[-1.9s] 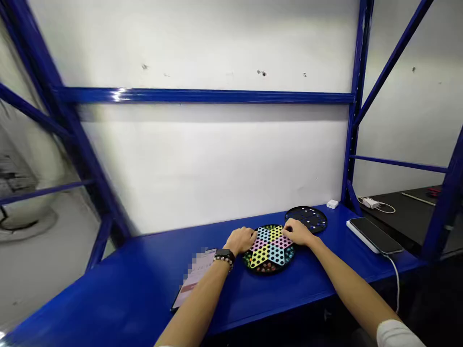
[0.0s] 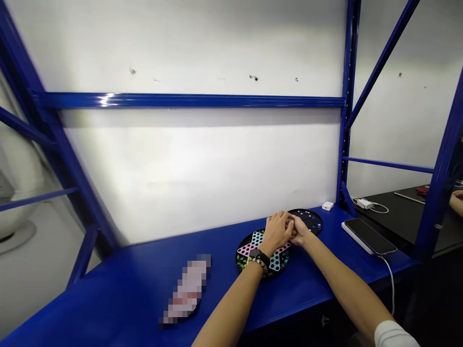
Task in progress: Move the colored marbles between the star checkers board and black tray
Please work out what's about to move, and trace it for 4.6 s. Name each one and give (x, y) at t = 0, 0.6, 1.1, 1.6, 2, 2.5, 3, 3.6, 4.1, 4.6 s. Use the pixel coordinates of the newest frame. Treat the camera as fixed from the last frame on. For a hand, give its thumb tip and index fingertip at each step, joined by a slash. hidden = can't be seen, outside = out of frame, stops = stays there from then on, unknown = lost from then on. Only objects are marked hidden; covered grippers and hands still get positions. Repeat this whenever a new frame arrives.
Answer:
star checkers board: (263, 253) (265, 254) (265, 255) (266, 257) (267, 263) stops
left hand: (291, 221)/(291, 219) (268, 234)/(261, 231) (267, 235)/(260, 236) (268, 239)/(273, 233) (270, 243)/(275, 232) (268, 240)/(272, 238) (266, 241)/(271, 241) stops
right hand: (285, 214)/(288, 223) (300, 219)/(303, 223) (278, 230)/(284, 235) (278, 231)/(282, 238) (276, 239)/(275, 238) (274, 237)/(275, 237) (274, 236)/(277, 241) (275, 235)/(281, 241) (289, 216)/(290, 227) (281, 230)/(279, 233)

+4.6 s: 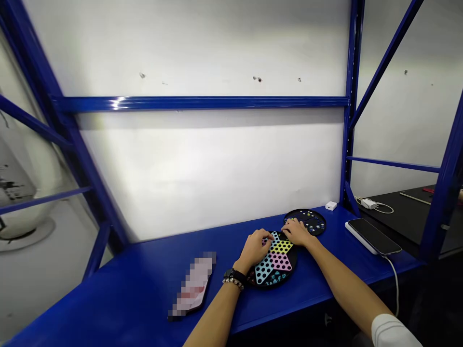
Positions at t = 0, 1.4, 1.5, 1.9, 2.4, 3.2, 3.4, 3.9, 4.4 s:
left hand: (269, 240)/(274, 241) (269, 241)/(274, 242) (269, 241)/(274, 242) (269, 241)/(274, 242) (269, 241)/(274, 242) (276, 248)/(270, 234) (269, 240)/(267, 232) (250, 239)/(248, 243) (248, 242)/(247, 243)
right hand: (284, 228)/(282, 232) (276, 238)/(275, 236) (278, 237)/(276, 234) (278, 235)/(282, 241) (278, 230)/(286, 242) (280, 230)/(282, 234) (279, 235)/(282, 237) stops

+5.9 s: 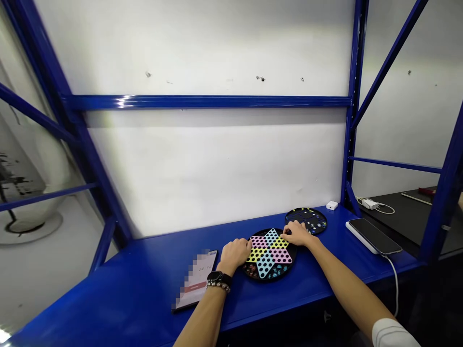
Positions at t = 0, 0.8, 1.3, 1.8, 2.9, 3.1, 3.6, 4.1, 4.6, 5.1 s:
left hand: (250, 240)/(246, 249) (260, 241)/(257, 252) (255, 225)/(256, 238) (290, 220)/(289, 221) (260, 241)/(256, 248) (260, 241)/(258, 246) (261, 241)/(255, 255) unknown
right hand: (281, 235)/(285, 238) (281, 236)/(288, 239) (276, 218)/(278, 228) (288, 211)/(288, 221) stops

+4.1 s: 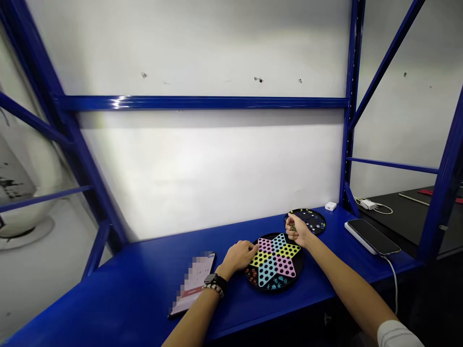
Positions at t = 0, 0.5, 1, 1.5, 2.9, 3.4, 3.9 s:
right hand: (288, 213)/(289, 222) (288, 213)/(289, 222) (287, 213)/(288, 223) (287, 214)/(288, 223) (279, 218)/(280, 232) (285, 214)/(289, 227) (297, 218)/(297, 224)

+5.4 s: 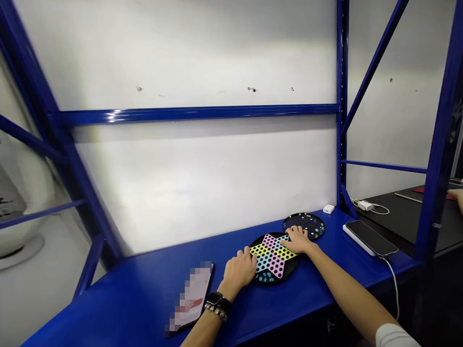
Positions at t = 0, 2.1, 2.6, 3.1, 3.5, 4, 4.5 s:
handful of red marbles: hidden hidden (275, 243) (289, 234) (288, 236) (286, 240) (285, 243)
left hand: (253, 255)/(250, 256) (248, 252)/(247, 262) (265, 225)/(265, 236) (261, 238)/(260, 246) (252, 258)/(250, 265) (252, 245)/(253, 256) (279, 238)/(277, 234)
right hand: (281, 241)/(285, 235) (281, 241)/(284, 236) (275, 221)/(270, 238) (283, 222)/(285, 228) (284, 220)/(286, 228) (278, 224)/(280, 234) (275, 225)/(281, 234)

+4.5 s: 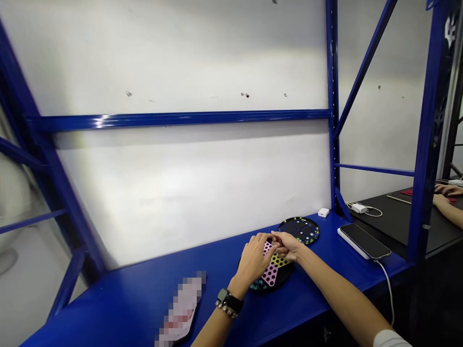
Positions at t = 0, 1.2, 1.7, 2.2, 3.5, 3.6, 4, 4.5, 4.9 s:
star checkers board: (266, 264) (265, 264) (272, 272) (267, 273) (265, 265) stops
handful of red marbles: (281, 249) (299, 233) (299, 233) hidden hidden hidden hidden hidden hidden
handful of blue marbles: (258, 285) (258, 285) (258, 285) (258, 285) hidden hidden hidden hidden (232, 259)
left hand: (274, 244)/(272, 240) (261, 267)/(257, 252) (255, 259)/(252, 252) (243, 259)/(250, 250) (243, 264)/(240, 267) (243, 265)/(240, 267) (243, 266)/(242, 271) (245, 265)/(242, 276) (241, 246)/(242, 261)
right hand: (271, 231)/(276, 240) (265, 260)/(269, 253) (269, 255)/(277, 252) (267, 255)/(277, 250) (273, 250)/(279, 251) (273, 250)/(279, 251) (273, 250)/(279, 251) (273, 251)/(279, 251) (269, 239)/(275, 249)

